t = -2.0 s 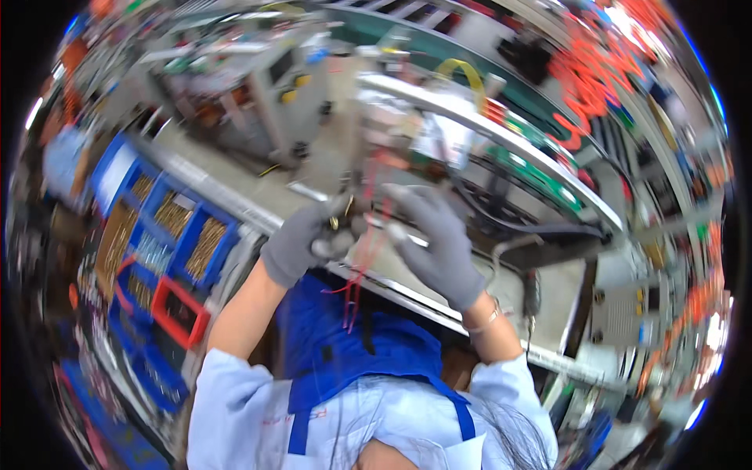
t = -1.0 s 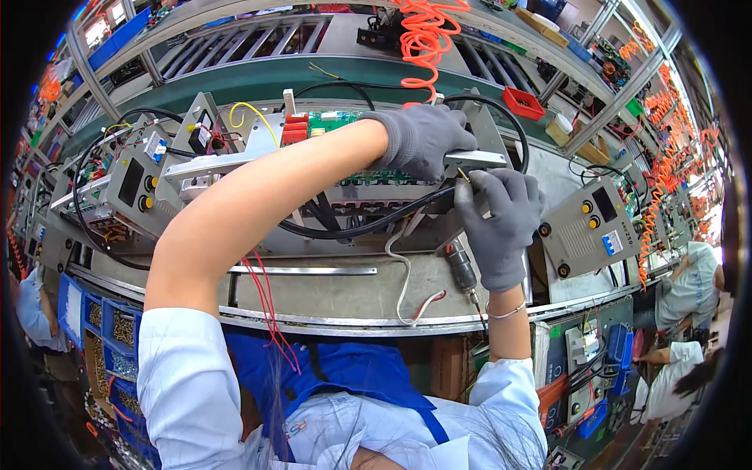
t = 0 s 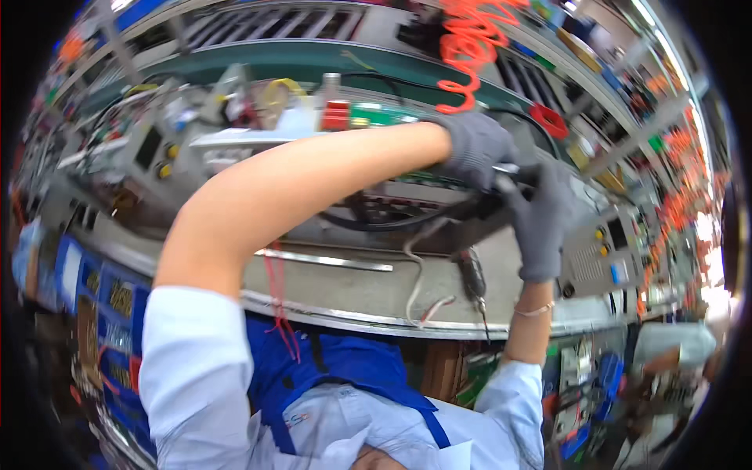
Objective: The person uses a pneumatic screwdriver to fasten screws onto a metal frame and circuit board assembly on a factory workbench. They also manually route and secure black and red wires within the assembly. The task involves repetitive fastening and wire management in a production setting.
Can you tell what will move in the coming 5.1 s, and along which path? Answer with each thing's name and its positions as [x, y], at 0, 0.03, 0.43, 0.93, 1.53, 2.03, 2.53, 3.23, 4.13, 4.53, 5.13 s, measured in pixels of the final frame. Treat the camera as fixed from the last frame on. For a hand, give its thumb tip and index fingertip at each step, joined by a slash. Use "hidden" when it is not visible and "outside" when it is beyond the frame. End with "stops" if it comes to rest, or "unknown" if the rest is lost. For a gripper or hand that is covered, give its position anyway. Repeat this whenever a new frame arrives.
left hand: [486, 185]/[499, 172] [488, 187]/[501, 172] [459, 168]/[473, 157] [325, 221]/[348, 207] [301, 173]/[307, 116] [283, 176]/[301, 120] [271, 179]/[270, 126] [245, 295]/[250, 291] [251, 310]/[257, 310] [259, 309]/[265, 309] [272, 223]/[253, 168]
right hand: [502, 181]/[519, 178] [503, 180]/[521, 177] [493, 191]/[507, 160] [328, 257]/[339, 247] [318, 166]/[338, 167] [323, 164]/[334, 160] [288, 170]/[306, 162] [232, 305]/[236, 290] [254, 320]/[256, 308] [264, 323]/[271, 311] [324, 218]/[330, 199]

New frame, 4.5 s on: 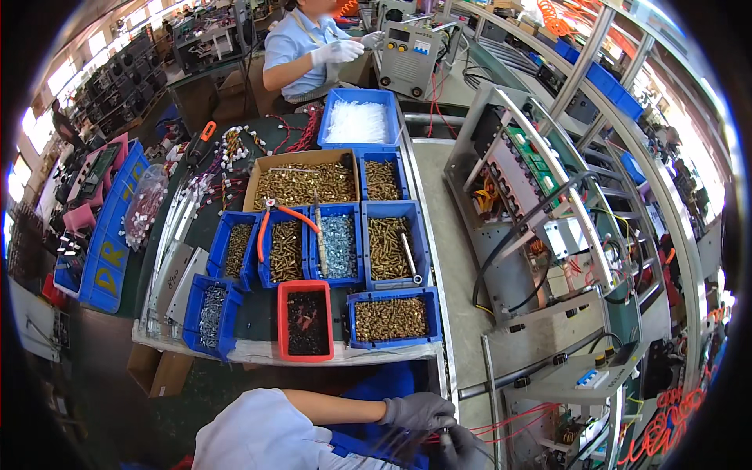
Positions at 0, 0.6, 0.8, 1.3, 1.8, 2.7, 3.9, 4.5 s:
brass bolt: hidden [574, 469] [593, 464] [603, 448] hidden hidden hidden hidden
left hand: [453, 425]/[446, 420] [556, 442]/[599, 430] [578, 443]/[619, 438] [584, 429]/[621, 436] [578, 418]/[622, 431] outside [308, 311]/[310, 308] [307, 289]/[310, 286]
right hand: [444, 437]/[448, 428] outside/[576, 468] [584, 468]/[591, 466] [592, 456]/[592, 455] [599, 447]/[592, 452] outside unknown

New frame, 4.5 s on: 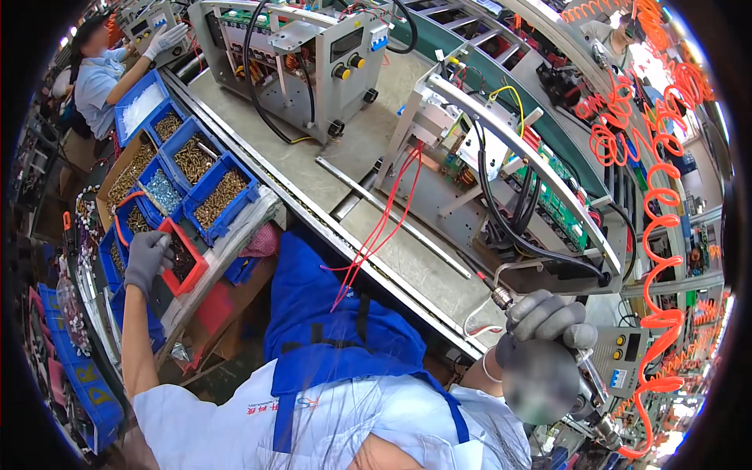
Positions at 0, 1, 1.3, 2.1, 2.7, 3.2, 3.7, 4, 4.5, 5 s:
pneumatic screwdriver: [570, 374] [553, 351] [558, 338] [682, 372] [695, 306] [677, 258] [681, 259] [664, 341] [560, 364] [563, 363]
left hand: [166, 239]/[170, 238] [398, 251]/[411, 241] [412, 225]/[427, 246] [613, 278]/[615, 259] [598, 267]/[617, 263] [600, 265]/[618, 258] [640, 247]/[643, 231] [470, 292]/[477, 295] [428, 231]/[433, 240] [448, 228]/[458, 244]
right hand: [535, 354]/[570, 336] [528, 357]/[572, 322] [532, 340]/[567, 312] unknown

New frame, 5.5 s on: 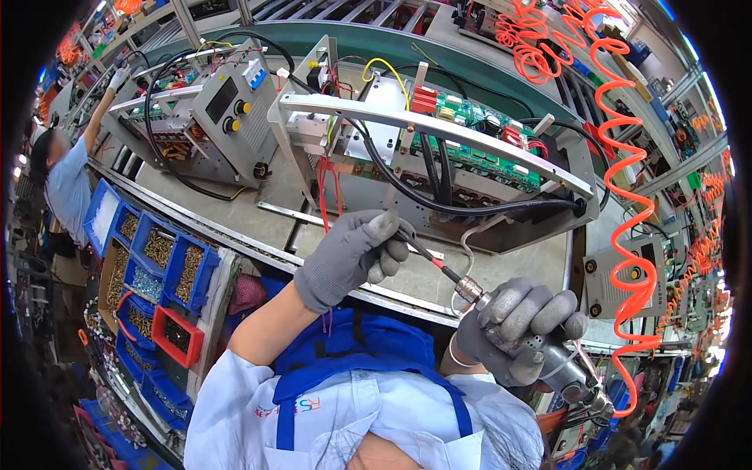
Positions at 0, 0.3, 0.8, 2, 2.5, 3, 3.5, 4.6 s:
pneumatic screwdriver: [541, 348] [553, 352] [566, 368] [428, 189] [452, 121] [420, 25] [394, 6] outside
left hand: [389, 217]/[409, 233] [413, 212]/[428, 232] [347, 19]/[374, 46] [321, 125]/[307, 98] [316, 116]/[285, 80] [303, 110]/[291, 78] [300, 104]/[303, 93] [312, 108]/[299, 92]
right hand: [535, 352]/[584, 318] [557, 362]/[608, 323] [579, 401]/[605, 381] [397, 149]/[395, 18] [400, 98]/outside [342, 23]/outside [327, 3]/outside outside

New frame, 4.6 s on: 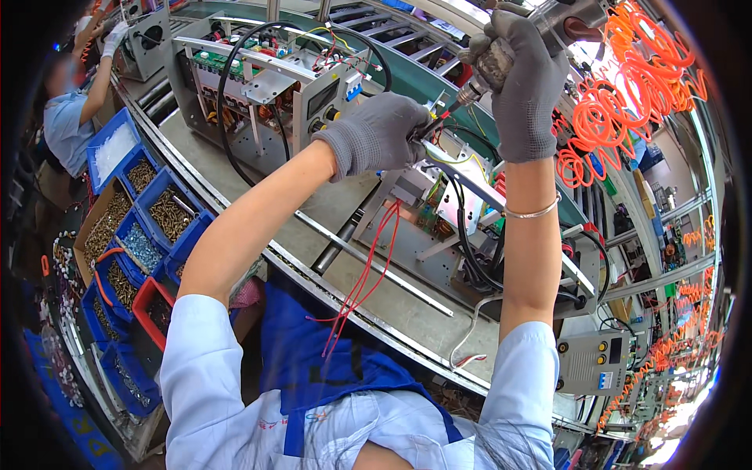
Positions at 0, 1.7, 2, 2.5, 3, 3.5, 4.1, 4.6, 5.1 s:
pneumatic screwdriver: [535, 39] [459, 41] [467, 37] [548, 211] [397, 322] [415, 340] [471, 343] [494, 356] [541, 384]
left hand: [417, 154]/[411, 133] [437, 140]/[430, 137] [439, 139]/[432, 135] [474, 249]/[478, 196] [217, 226]/[214, 203] [145, 244]/[147, 239] [115, 228]/[119, 228] [130, 226]/[134, 228] [178, 167]/[196, 151]
right hand: [506, 21]/[495, 14] outside/[438, 2] [454, 0]/outside [537, 176]/[505, 129] [424, 323]/[385, 311] [440, 351]/[405, 324] [494, 357]/[465, 329] [515, 374]/[491, 332] [555, 399]/[537, 364]

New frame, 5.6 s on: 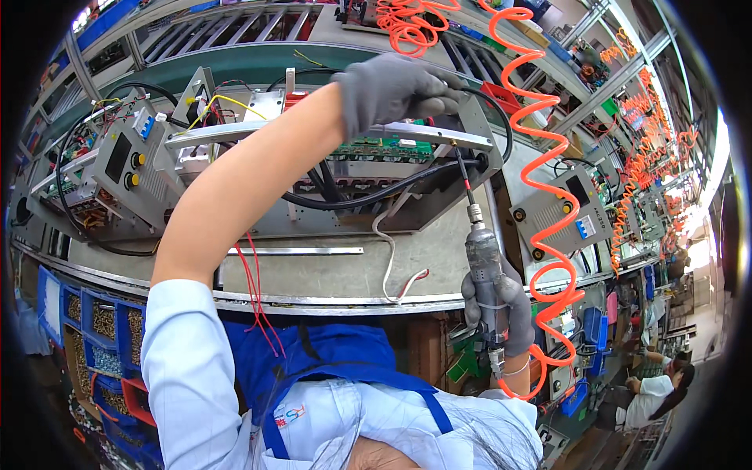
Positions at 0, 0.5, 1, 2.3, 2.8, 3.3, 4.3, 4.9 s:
pneumatic screwdriver: [486, 280] [481, 280] [481, 278] [466, 285] [471, 278] [486, 254] [474, 273] [481, 279]
metal socket wrench: hidden hidden hidden hidden hidden hidden [95, 288] [225, 122]
left hand: [444, 81]/[455, 85] [445, 130]/[451, 130] [443, 134]/[452, 130] [436, 132]/[445, 130] [432, 129]/[442, 127] [295, 241]/[280, 210] [80, 289]/[89, 285] [185, 187]/[218, 141]
right hand: [504, 281]/[476, 253] [498, 286]/[473, 252] [515, 278]/[469, 259] [481, 271]/[452, 266] [496, 260]/[463, 269] [525, 241]/[476, 236] [509, 253]/[449, 242] [521, 262]/[456, 240]

